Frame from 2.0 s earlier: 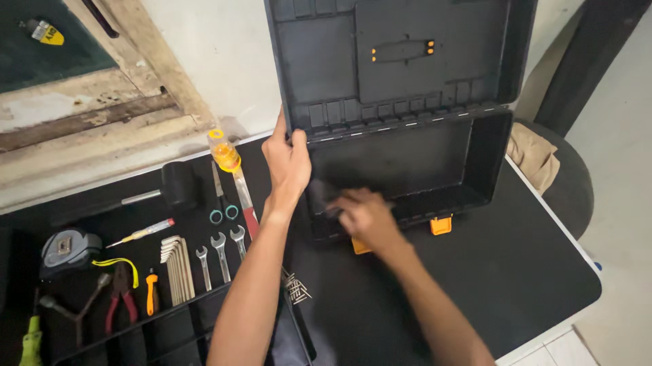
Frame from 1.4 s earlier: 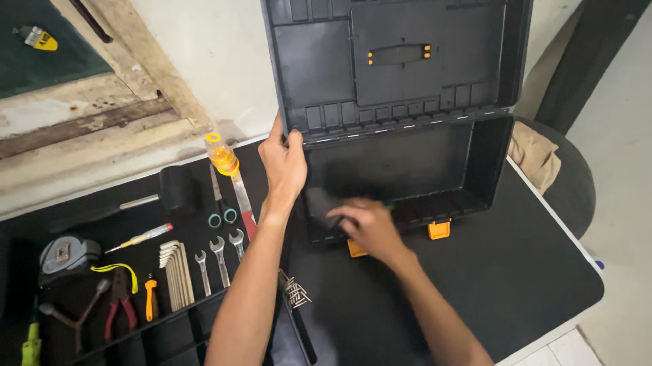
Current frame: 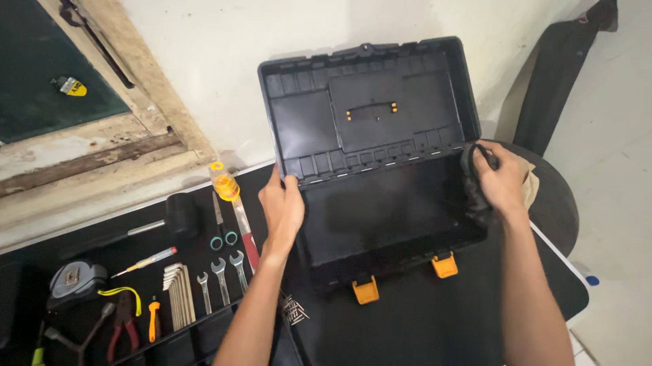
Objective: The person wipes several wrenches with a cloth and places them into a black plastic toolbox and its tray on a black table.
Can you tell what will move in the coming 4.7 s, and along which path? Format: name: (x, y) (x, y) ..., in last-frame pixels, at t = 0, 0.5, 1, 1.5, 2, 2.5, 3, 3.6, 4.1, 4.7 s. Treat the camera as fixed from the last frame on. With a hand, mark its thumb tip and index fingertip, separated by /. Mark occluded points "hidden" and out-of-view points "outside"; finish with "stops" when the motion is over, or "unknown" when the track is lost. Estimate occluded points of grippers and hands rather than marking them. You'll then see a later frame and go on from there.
black plastic toolbox with orange latches: (377, 178) (373, 191) (351, 189) (330, 176) (319, 166) stops
dark gray and yellow cloth: (477, 183) (452, 176) (449, 184) (384, 255) (363, 246) (360, 240) (358, 245) (289, 290) (303, 321) (292, 349)
black compartment tray: (204, 351) (204, 351) (204, 351) (204, 351) (204, 351) (204, 351) (204, 351) (204, 351) (204, 351) outside
left hand: (289, 175)/(283, 157) (283, 188)/(271, 168) (266, 191)/(255, 174) (246, 170)/(231, 161) (252, 182)/(223, 163) (259, 197)/(230, 170) (275, 216)/(249, 188) (279, 302)/(262, 262) outside outside
right hand: (476, 153)/(480, 143) (444, 155)/(452, 149) (444, 168)/(444, 155) (374, 256)/(376, 221) (354, 237)/(357, 218) (348, 233)/(353, 216) (347, 235)/(353, 214) (301, 299)/(294, 269) (299, 308)/(296, 299) (269, 365)/(294, 337)

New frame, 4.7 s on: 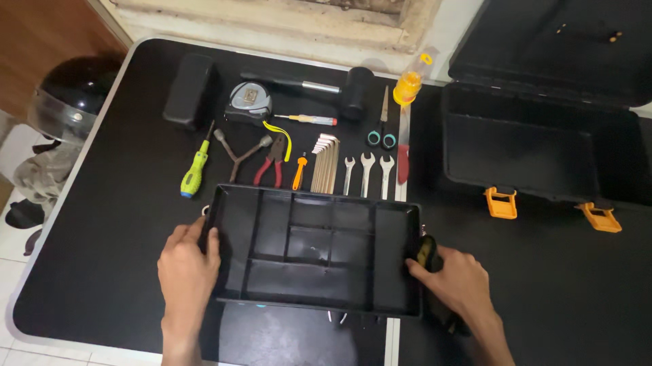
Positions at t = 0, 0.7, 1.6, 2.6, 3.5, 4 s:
dark gray and yellow cloth: (430, 264) (521, 281) (637, 279) (633, 275) outside (611, 241)
black compartment tray: (314, 250) (398, 284) (520, 262) (517, 254) (521, 249) (521, 249)
left hand: (213, 229)/(203, 217) (304, 274)/(294, 253) (445, 256)/(433, 231) (433, 240)/(425, 222) (451, 230)/(445, 205) (516, 208)/(523, 173)
right hand: (407, 265)/(430, 256) (506, 280)/(522, 284) (619, 273)/(632, 268) (609, 263)/(632, 255) outside (599, 236)/(606, 222)

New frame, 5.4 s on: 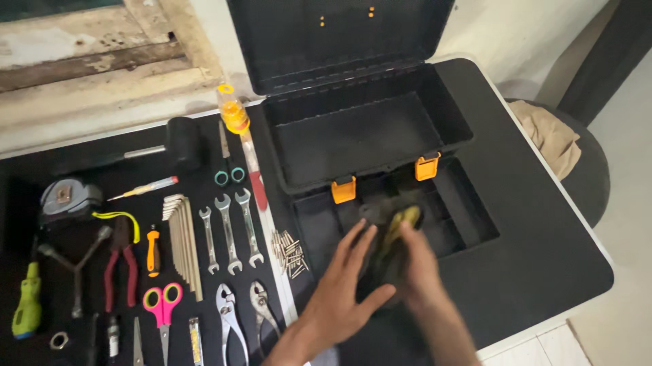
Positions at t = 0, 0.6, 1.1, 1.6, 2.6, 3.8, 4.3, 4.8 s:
dark gray and yellow cloth: (389, 239) (303, 273) (256, 272) (300, 253) (330, 250) (312, 251) (315, 249) (305, 228)
large silver open-end wrench: (251, 228) (251, 228) (251, 228) (251, 228) (251, 228) (251, 228) (249, 213) (225, 199)
left hand: (390, 288)/(370, 229) (292, 280)/(286, 266) (245, 285)/(241, 250) (227, 296)/(221, 267) (174, 276)/(170, 270) (261, 236)/(241, 237) (247, 233)/(240, 231) (196, 217)/(212, 209)
right hand: (407, 224)/(393, 219) (304, 270)/(300, 264) (262, 315)/(277, 263) (302, 248)/(301, 239) (336, 242)/(329, 232) (317, 251)/(315, 230) (317, 252)/(316, 228) (309, 228)/(311, 203)

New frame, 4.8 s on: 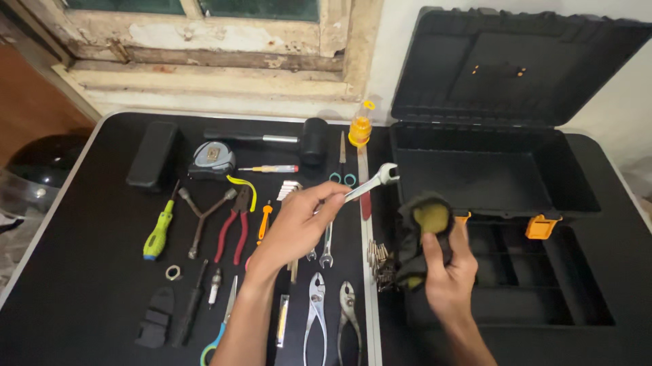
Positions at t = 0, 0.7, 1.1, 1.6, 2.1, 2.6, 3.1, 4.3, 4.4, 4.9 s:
dark gray and yellow cloth: (423, 236) (388, 181) (372, 185) (372, 176) (365, 184) (378, 176) (407, 165) (378, 175) (390, 163) (380, 172)
left hand: (340, 197)/(350, 196) (344, 202)/(366, 196) (346, 197)/(364, 194) (343, 199)/(357, 192) (349, 198)/(362, 196) (349, 194)/(356, 199) (348, 198)/(366, 188) (345, 196)/(363, 191) (349, 192)/(368, 179) (342, 192)/(358, 188)
right hand: (428, 237)/(434, 215) (380, 192)/(383, 168) (364, 196)/(366, 177) (367, 207)/(363, 178) (362, 214)/(356, 182) (372, 204)/(370, 170) (402, 182)/(410, 150) (377, 203)/(371, 173) (391, 192)/(387, 160) (375, 200)/(372, 172)

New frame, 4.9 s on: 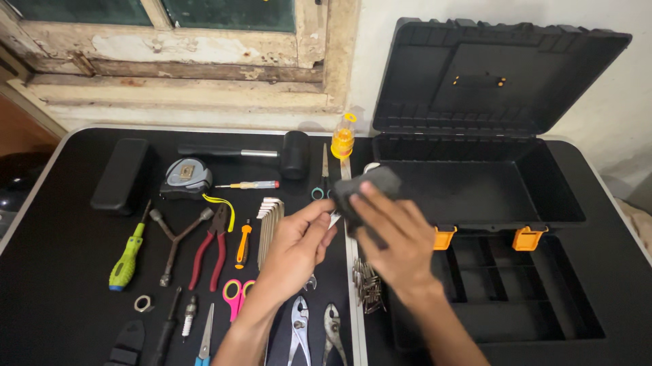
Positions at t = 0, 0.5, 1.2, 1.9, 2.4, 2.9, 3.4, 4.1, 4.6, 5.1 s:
dark gray and yellow cloth: (365, 195) (398, 185) (358, 232) (390, 214) (426, 187) (357, 205) (341, 217) (344, 214) (399, 183) (371, 198)
large silver open-end wrench: (338, 213) (349, 206) (332, 199) (345, 230) (333, 190) (354, 198) (363, 197) (359, 197) (351, 200) (350, 201)
left hand: (327, 215)/(343, 210) (332, 218)/(351, 204) (334, 214)/(335, 199) (319, 226)/(321, 238) (295, 201)/(308, 211) (316, 205)/(326, 219) (314, 208)/(329, 214) (319, 209)/(329, 217) (323, 207)/(334, 221) (318, 206)/(333, 216)
right hand: (361, 223)/(356, 196) (394, 195)/(397, 170) (335, 237)/(338, 214) (377, 235)/(380, 210) (408, 190)/(431, 171) (346, 237)/(351, 235) (331, 250)/(326, 220) (333, 242)/(332, 215) (386, 205)/(390, 175) (364, 222)/(360, 191)

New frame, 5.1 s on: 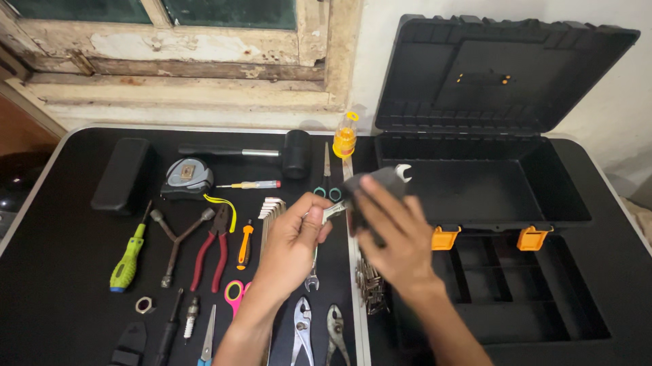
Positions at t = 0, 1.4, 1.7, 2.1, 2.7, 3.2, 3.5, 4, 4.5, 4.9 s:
dark gray and yellow cloth: (373, 198) (413, 184) (349, 211) (395, 185) (387, 189) (347, 212) (398, 183) (363, 204) (395, 188) (379, 193)
large silver open-end wrench: (351, 201) (351, 199) (365, 203) (342, 195) (340, 193) (358, 197) (341, 193) (354, 200) (344, 193) (342, 193)
left hand: (319, 207)/(334, 216) (317, 203)/(330, 211) (318, 207)/(327, 208) (299, 197)/(315, 205) (296, 198)/(312, 203) (310, 202)/(326, 207) (293, 196)/(311, 201) (310, 202)/(321, 209) (299, 198)/(314, 205) (301, 199)/(317, 204)
right hand: (365, 223)/(361, 192) (392, 201)/(396, 175) (335, 244)/(332, 208) (380, 211)/(379, 175) (374, 216)/(370, 180) (340, 242)/(330, 207) (386, 208)/(381, 174) (354, 235)/(346, 199) (379, 209)/(382, 173) (368, 218)/(361, 185)

